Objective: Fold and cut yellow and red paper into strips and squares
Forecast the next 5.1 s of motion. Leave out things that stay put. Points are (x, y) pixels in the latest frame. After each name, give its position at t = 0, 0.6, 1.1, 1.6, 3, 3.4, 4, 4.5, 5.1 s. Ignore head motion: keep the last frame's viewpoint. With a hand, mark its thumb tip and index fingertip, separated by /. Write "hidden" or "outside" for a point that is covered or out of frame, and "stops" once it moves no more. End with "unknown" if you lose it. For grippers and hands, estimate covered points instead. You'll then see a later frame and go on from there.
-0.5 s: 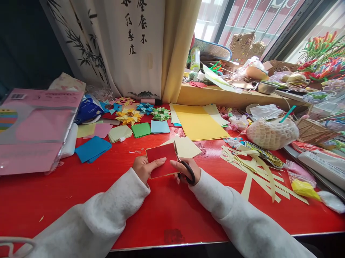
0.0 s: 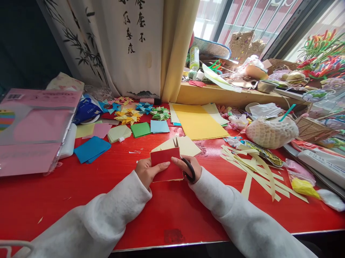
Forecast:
black-handled scissors: (183, 161) (181, 164) (182, 164) (182, 164) (183, 164) (183, 163) (186, 164) (186, 164) (205, 142)
red paper square: (166, 164) (162, 160) (162, 160) (162, 160) (163, 160) (162, 160) (161, 160) (162, 160) (157, 152)
left hand: (171, 163)/(171, 159) (167, 158)/(167, 158) (167, 159)/(167, 159) (168, 159)/(167, 160) (167, 159)/(168, 158) (166, 158)/(166, 157) (166, 159)/(165, 157) (167, 159)/(167, 157) (161, 151)/(159, 150)
right hand: (172, 159)/(181, 167) (170, 164)/(176, 169) (169, 164)/(178, 170) (168, 164)/(179, 169) (170, 162)/(181, 168) (171, 162)/(178, 167) (173, 166)/(174, 168) (173, 164)/(178, 170) (197, 148)/(205, 137)

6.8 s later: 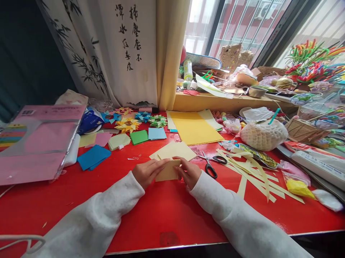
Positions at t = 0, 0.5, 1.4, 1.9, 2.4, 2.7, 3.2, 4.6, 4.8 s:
red paper square: hidden hidden hidden hidden (172, 168) (170, 166) (170, 167) (162, 166) hidden
small stack of pale yellow paper squares: (168, 171) (168, 168) (168, 171) (170, 167) (179, 170) (175, 166) (170, 161) hidden (166, 182)
left hand: (162, 169)/(170, 159) (161, 170)/(169, 159) (164, 165)/(163, 157) (166, 169)/(167, 170) (160, 174)/(168, 167) (164, 168)/(161, 150) (162, 170)/(167, 159) (164, 170)/(166, 166) (158, 177)/(168, 170)
right hand: (176, 167)/(172, 160) (177, 167)/(172, 154) (180, 162)/(175, 162) (181, 161)/(177, 161) (177, 161)/(173, 165) (179, 164)/(174, 164) (177, 167)/(171, 164) (179, 162)/(175, 166) (181, 160)/(173, 171)

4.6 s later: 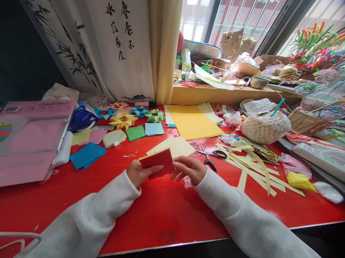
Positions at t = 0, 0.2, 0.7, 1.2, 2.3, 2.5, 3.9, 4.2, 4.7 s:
black-handled scissors: (210, 156) (210, 156) (210, 156) (210, 156) (210, 156) (210, 156) (201, 169) (174, 177) (172, 178)
red paper square: (158, 163) hidden hidden hidden (162, 167) (161, 168) (153, 161) (145, 156) (146, 157)
small stack of pale yellow paper squares: hidden (162, 180) (165, 162) (165, 166) hidden hidden hidden hidden hidden
left hand: (160, 168)/(163, 164) (153, 176)/(164, 168) (155, 158)/(157, 152) (157, 166)/(163, 156) (166, 170)/(168, 173) (166, 169)/(167, 174) (159, 164)/(158, 167) (154, 158)/(153, 161) (153, 159)/(156, 160)
right hand: (176, 159)/(173, 163) (178, 157)/(170, 169) (176, 163)/(171, 161) (175, 165)/(173, 166) (173, 167)/(166, 162) (173, 165)/(167, 162) (203, 180)/(197, 162) (176, 186)/(167, 176) (171, 189)/(164, 176)

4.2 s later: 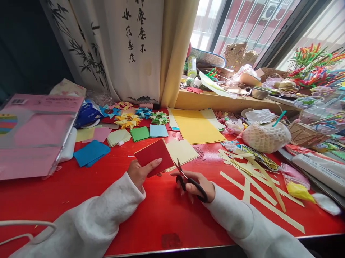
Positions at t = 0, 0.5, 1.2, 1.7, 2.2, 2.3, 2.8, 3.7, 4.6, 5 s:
red paper square: (154, 157) (156, 158) (156, 159) (155, 158) (155, 158) (155, 158) (158, 161) (161, 165) (163, 167) (164, 168)
left hand: (163, 159)/(162, 162) (163, 160)/(165, 162) (164, 161)/(164, 162) (164, 161)/(164, 161) (163, 160)/(164, 163) (163, 161)/(165, 163) (165, 163)/(168, 167) (168, 168)/(169, 167) (169, 170)/(171, 171) (170, 170)/(173, 172)
right hand: (186, 188)/(174, 178) (180, 191)/(170, 178) (179, 191)/(171, 180) (176, 188)/(173, 182) (173, 189)/(174, 184) (173, 189)/(174, 184) stops

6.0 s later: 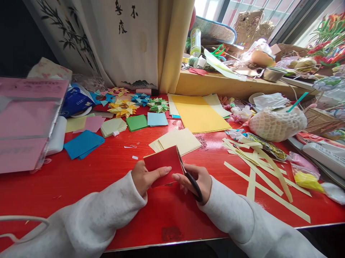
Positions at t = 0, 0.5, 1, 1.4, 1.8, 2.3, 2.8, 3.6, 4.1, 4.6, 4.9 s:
black-handled scissors: (187, 176) (188, 175) (188, 175) (189, 175) (190, 176) (190, 173) (223, 147) (225, 151) stops
red paper square: (164, 165) (165, 167) (166, 169) (167, 171) (168, 173) (169, 175) (164, 165) hidden hidden hidden hidden
left hand: (172, 168)/(175, 168) (174, 169)/(177, 170) (174, 172)/(178, 167) (175, 174)/(180, 168) (177, 177)/(182, 170) (179, 181)/(181, 176) (168, 169)/(172, 169) (149, 144)/(155, 133) (161, 155)/(163, 146) (161, 153)/(164, 151) (161, 155)/(161, 160)
right hand: (173, 177)/(176, 179) (172, 177)/(173, 177) (173, 177)/(170, 172) (174, 178)/(172, 175) (174, 180)/(173, 173) (176, 178)/(179, 178) (217, 154)/(226, 140) (182, 166)/(185, 177) (178, 158)/(171, 151) (179, 158)/(171, 150) (176, 163)/(166, 155)

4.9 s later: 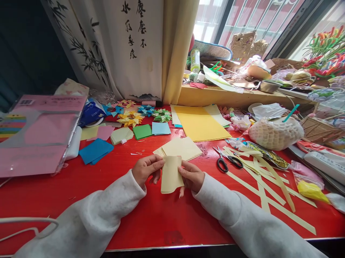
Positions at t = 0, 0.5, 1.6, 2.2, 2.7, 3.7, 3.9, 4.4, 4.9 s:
small stack of pale yellow paper squares: (172, 173) (169, 172) (176, 160) (190, 148) (160, 168) (113, 156) (119, 158) (119, 157) (123, 157)
pile of larger pale yellow paper sheets: (180, 148) (180, 148) (180, 148) (180, 148) (180, 148) (180, 148) (175, 155) (174, 154) (184, 156)
left hand: (165, 161)/(164, 166) (163, 158)/(158, 166) (161, 156)/(163, 154) (172, 174)/(167, 173) (153, 169)/(148, 173) (108, 155)/(109, 144) (112, 156)/(114, 149) (113, 156)/(116, 147) (129, 156)/(129, 147)
right hand: (178, 168)/(169, 161) (177, 167)/(169, 162) (183, 159)/(178, 154) (202, 147)/(197, 143) (170, 168)/(169, 170) (183, 155)/(176, 145) (174, 150)/(170, 135) (179, 161)/(171, 143) (183, 149)/(180, 145)

